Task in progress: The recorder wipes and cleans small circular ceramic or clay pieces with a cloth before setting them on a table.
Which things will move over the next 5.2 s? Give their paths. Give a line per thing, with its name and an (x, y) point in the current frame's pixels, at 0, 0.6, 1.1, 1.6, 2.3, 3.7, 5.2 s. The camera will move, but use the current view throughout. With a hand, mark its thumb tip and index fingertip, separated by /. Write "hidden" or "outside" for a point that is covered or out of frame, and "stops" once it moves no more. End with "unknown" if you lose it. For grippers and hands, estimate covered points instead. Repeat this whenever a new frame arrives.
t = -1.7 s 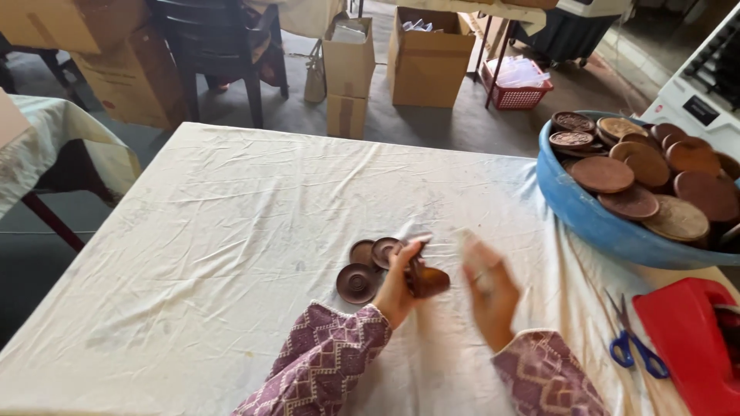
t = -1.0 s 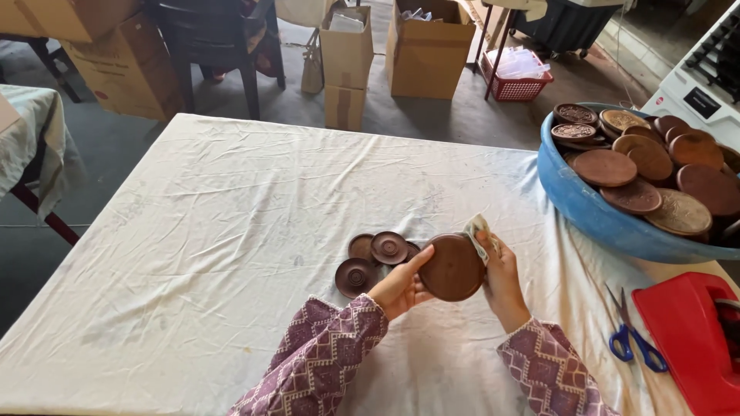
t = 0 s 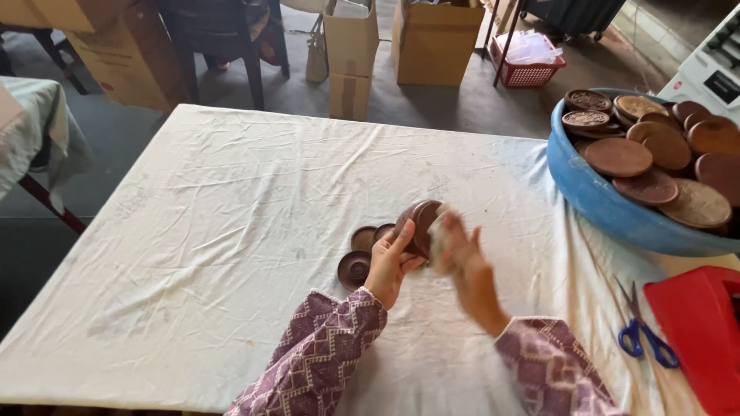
brown curved coaster holder: (422, 229) (427, 239) (430, 232) (439, 240) (444, 257) (439, 268) (392, 224)
small white wiping cloth: (441, 237) (447, 231) (430, 249) (429, 258) (467, 220) (456, 245) (432, 269)
left hand: (418, 236)/(423, 228) (418, 232)/(425, 230) (420, 236)/(426, 232) (427, 235)/(431, 228) (430, 246)/(434, 239) (440, 297)/(448, 237) (371, 215)/(399, 209)
right hand: (444, 256)/(445, 222) (447, 244)/(445, 210) (461, 236)/(467, 202) (463, 235)/(467, 204) (480, 226)/(471, 211) (461, 239)/(439, 238) (425, 282)/(432, 249)

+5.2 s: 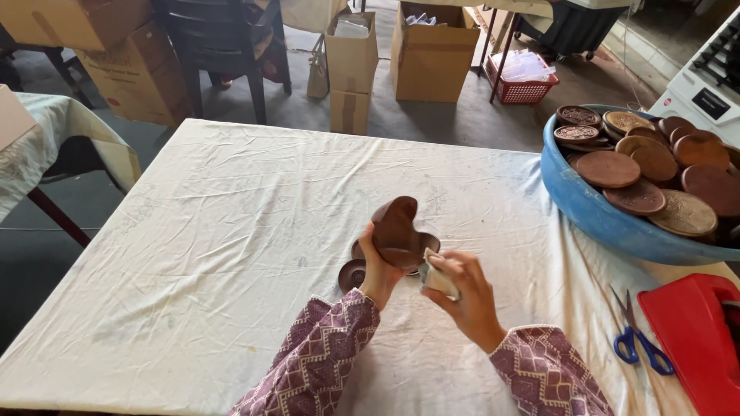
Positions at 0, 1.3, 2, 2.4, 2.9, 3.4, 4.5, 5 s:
brown curved coaster holder: (398, 235) (451, 244) (444, 249) (461, 251) stops
small white wiping cloth: (437, 277) (485, 259) (470, 272) (539, 241) (539, 241) (533, 240) (529, 243) (527, 244)
small brown ringed dish: hidden (389, 248) (397, 230) (429, 238) (459, 239) (456, 249) stops
left hand: (377, 226)/(405, 221) (401, 267)/(384, 222) (410, 249)/(383, 212) (436, 255)/(407, 212) (462, 260)/(461, 207) (450, 274)/(450, 235) (413, 271)/(414, 237) (408, 281)/(412, 227)
right hand: (430, 290)/(437, 258) (480, 268)/(473, 253) (467, 277)/(460, 262) (536, 235)/(536, 232) (539, 237)/(541, 232) (534, 237)/(534, 234) (528, 240)/(527, 235) (526, 238)/(526, 235)

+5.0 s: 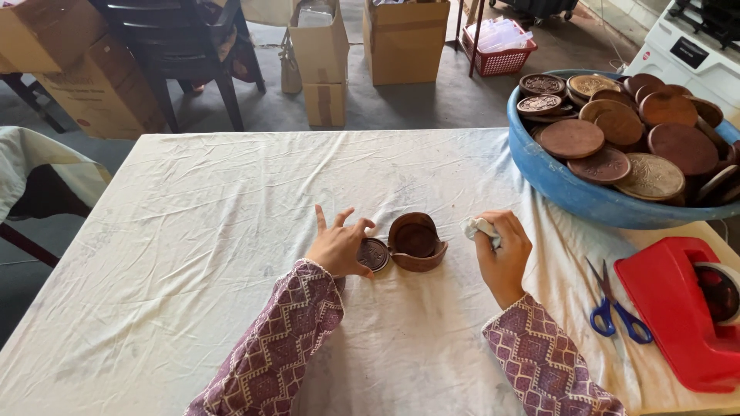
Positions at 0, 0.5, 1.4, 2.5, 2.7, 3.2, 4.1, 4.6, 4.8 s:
small white wiping cloth: (482, 230) (482, 229) (481, 231) (477, 232) (479, 232) (480, 232) (474, 233) (478, 229) (453, 259)
small dark patterned dish: (371, 254) (379, 228) (416, 240) (416, 240) hidden hidden hidden hidden hidden
dark brown ringed dish: (318, 285) (318, 285) hidden (387, 242) (409, 236) (412, 237) (412, 237) hidden hidden
small plain brown dish: (321, 250) (321, 250) (321, 250) (321, 250) (321, 250) (337, 244) (375, 230) (410, 244) (410, 244)
left hand: (373, 279)/(372, 223) (378, 253)/(378, 197) (412, 255)/(427, 203) (384, 261)/(395, 214) (402, 246)/(427, 212) (384, 226)/(410, 199) (379, 253)/(378, 206) (407, 237)/(405, 201) (406, 218)/(405, 202)
right hand: (480, 224)/(479, 221) (480, 225)/(479, 222) (478, 225)/(478, 222) (474, 227)/(474, 225) (478, 226)/(476, 224) (479, 227)/(477, 224) (473, 227)/(472, 225) (470, 225)/(476, 219) (427, 269)/(450, 249)

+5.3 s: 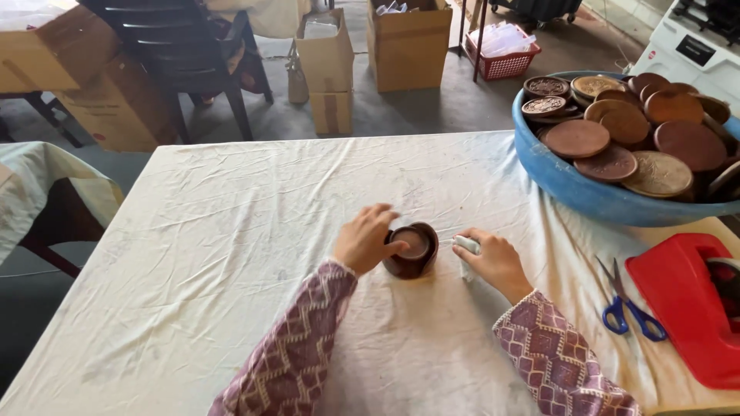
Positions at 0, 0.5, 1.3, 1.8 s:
left hand: (403, 239)/(387, 217) (410, 273)/(405, 245) (406, 275)/(414, 216) (412, 271)/(421, 217)

